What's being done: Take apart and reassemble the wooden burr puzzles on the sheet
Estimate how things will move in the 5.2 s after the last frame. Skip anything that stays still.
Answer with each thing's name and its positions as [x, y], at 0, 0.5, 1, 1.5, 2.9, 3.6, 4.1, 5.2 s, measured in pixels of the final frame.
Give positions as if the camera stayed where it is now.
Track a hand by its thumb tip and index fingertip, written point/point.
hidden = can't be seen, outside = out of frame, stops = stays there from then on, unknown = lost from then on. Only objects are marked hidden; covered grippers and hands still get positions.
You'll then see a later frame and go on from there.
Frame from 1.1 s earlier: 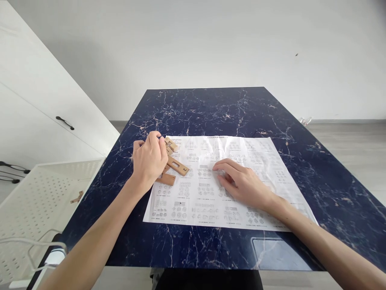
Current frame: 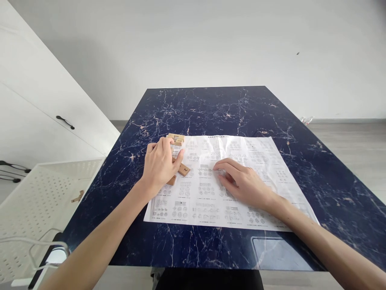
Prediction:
left hand: [183, 151]/[176, 145] [198, 169]/[194, 152] [198, 169]/[200, 169] [201, 173]/[202, 175] [202, 172]/[202, 174] [202, 174]/[201, 175] [170, 147]/[170, 132] [224, 172]/[216, 154]
right hand: [221, 175]/[214, 173] [221, 175]/[214, 173] [221, 175]/[214, 173] [221, 176]/[214, 173] [221, 175]/[213, 172] [220, 173]/[212, 173] [220, 174]/[212, 173] [230, 160]/[225, 163]

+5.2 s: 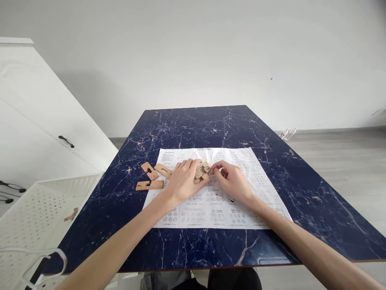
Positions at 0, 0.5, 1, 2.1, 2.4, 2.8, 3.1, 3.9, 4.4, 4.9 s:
notched wooden block, marked 1: hidden hidden hidden [205, 177] [205, 177] [205, 177] [205, 177] [205, 177] [205, 177] [207, 185]
notched wooden block, marked 3: hidden hidden hidden [198, 176] [195, 177] [194, 175] [193, 174] [193, 175] [199, 175] [216, 162]
left hand: [211, 180]/[203, 164] [205, 200]/[201, 179] [203, 202]/[202, 193] [201, 190]/[201, 178] [194, 182]/[196, 179] [191, 178]/[192, 169] [191, 176]/[191, 169] [192, 180]/[192, 173] [195, 178]/[194, 167] [212, 198]/[212, 177]
right hand: [215, 170]/[212, 173] [210, 174]/[207, 173] [210, 173]/[209, 175] [217, 162]/[217, 165] [217, 165]/[218, 163] [217, 166]/[218, 164] [216, 168]/[214, 165] [204, 187]/[201, 167] [206, 181]/[201, 169] [220, 161]/[216, 163]

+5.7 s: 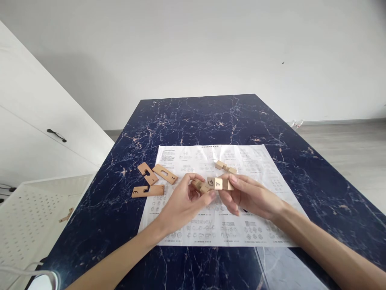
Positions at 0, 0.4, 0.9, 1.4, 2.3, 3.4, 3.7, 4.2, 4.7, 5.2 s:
notched wooden block, marked 1: [202, 186] [213, 186] [208, 182] [209, 177] [211, 186] [216, 195] [213, 196] [213, 196] [202, 185] [210, 194]
notched wooden block, marked 2: [226, 168] [226, 168] [226, 168] [226, 168] [226, 168] [226, 168] [226, 168] [226, 168] [222, 172] [221, 199]
notched wooden block, marked 3: [223, 184] [223, 173] [210, 182] [211, 181] [214, 183] [211, 190] [209, 192] [209, 191] [200, 181] [208, 188]
left hand: [217, 193]/[208, 185] [212, 187]/[216, 200] [209, 186]/[212, 170] [205, 180]/[204, 163] [219, 200]/[217, 172] [220, 200]/[215, 181] [228, 215]/[215, 185] [225, 214]/[214, 181] [213, 196]/[202, 176] [221, 211]/[210, 182]
right hand: [228, 175]/[222, 191] [232, 170]/[225, 187] [218, 183]/[210, 181] [216, 187]/[218, 182] [219, 187]/[213, 177] [219, 179]/[217, 188] [217, 182]/[219, 192] [220, 177]/[217, 182] [225, 171]/[222, 173] [219, 195]/[214, 201]

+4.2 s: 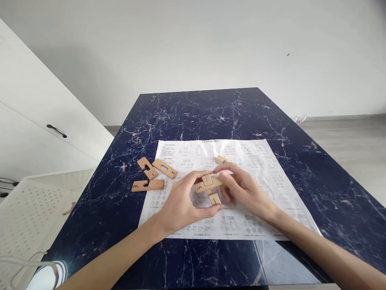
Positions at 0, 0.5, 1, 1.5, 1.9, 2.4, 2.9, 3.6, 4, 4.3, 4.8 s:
notched wooden block, marked 1: [212, 190] [201, 179] [209, 189] [208, 184] [208, 184] [208, 185] [213, 195] [217, 202] [215, 192] [240, 145] [254, 144]
notched wooden block, marked 2: [223, 161] [222, 166] [220, 192] [219, 188] [218, 189] [218, 190] [215, 197] [216, 194] [217, 193] [240, 145] [254, 144]
notched wooden block, marked 3: [208, 185] [199, 175] [207, 182] [206, 178] [208, 178] [207, 179] [214, 190] [214, 192] [210, 191] [243, 145] [254, 144]
left hand: [223, 208]/[213, 175] [211, 190]/[201, 171] [219, 205]/[209, 177] [216, 198]/[208, 168] [216, 200]/[209, 168] [216, 201]/[209, 169] [222, 217]/[218, 178] [228, 226]/[218, 185] [220, 209]/[213, 172] [207, 187]/[200, 163] [176, 161]/[162, 147]
right hand: [219, 171]/[216, 176] [225, 165]/[222, 168] [218, 188]/[213, 195] [214, 199]/[208, 172] [218, 202]/[206, 169] [216, 198]/[203, 182] [216, 208]/[202, 186] [220, 195]/[224, 200] [219, 179]/[226, 202] [242, 150]/[237, 158] [237, 154]/[235, 156]

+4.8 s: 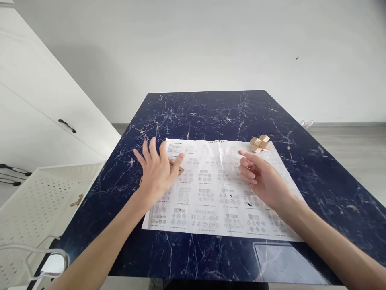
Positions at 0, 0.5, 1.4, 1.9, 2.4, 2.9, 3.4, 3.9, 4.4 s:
flat wooden piece with closed slot, marked 2: [175, 167] [187, 170] [206, 174] [207, 177] [207, 177] [205, 176] [199, 171] [191, 155] [203, 162]
flat notched wooden piece, marked 1: hidden hidden [199, 188] [198, 185] [193, 183] [186, 181] [179, 178] [172, 175] [172, 175]
flat notched wooden piece, marked 3: [142, 182] [160, 192] [194, 210] [194, 210] [194, 210] [194, 214] [205, 207] [209, 197] [217, 173]
right hand: [243, 152]/[242, 155] [228, 163]/[228, 169] [211, 207]/[207, 193] [212, 209]/[206, 208] [209, 219]/[205, 211] [206, 230]/[199, 214] [209, 213]/[210, 206] [212, 200]/[212, 195] [220, 176]/[219, 183]

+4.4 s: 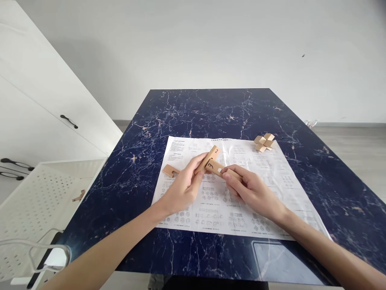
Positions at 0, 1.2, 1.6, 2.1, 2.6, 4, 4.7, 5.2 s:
flat wooden piece with closed slot, marked 2: [206, 160] [206, 162] [214, 174] [214, 174] [218, 178] [232, 160] [228, 162] [220, 168]
flat notched wooden piece, marked 1: [173, 172] [173, 172] [173, 172] [173, 172] [173, 172] [180, 177] [187, 162] [201, 153]
flat notched wooden piece, marked 3: [220, 171] [219, 176] [213, 176] [211, 175] [209, 175] [229, 156] [224, 159] [217, 167]
left hand: [208, 171]/[213, 152] [208, 163]/[216, 157] [217, 172]/[222, 179] [216, 170]/[229, 183] [214, 169]/[230, 184] [189, 156]/[184, 164] [180, 140]/[189, 158] [200, 157]/[208, 146]
right hand: [223, 174]/[221, 181] [222, 181]/[219, 188] [218, 181]/[222, 194] [218, 185]/[218, 196] [218, 184]/[221, 198] [232, 166]/[236, 180] [229, 167]/[230, 180] [224, 176]/[224, 179]

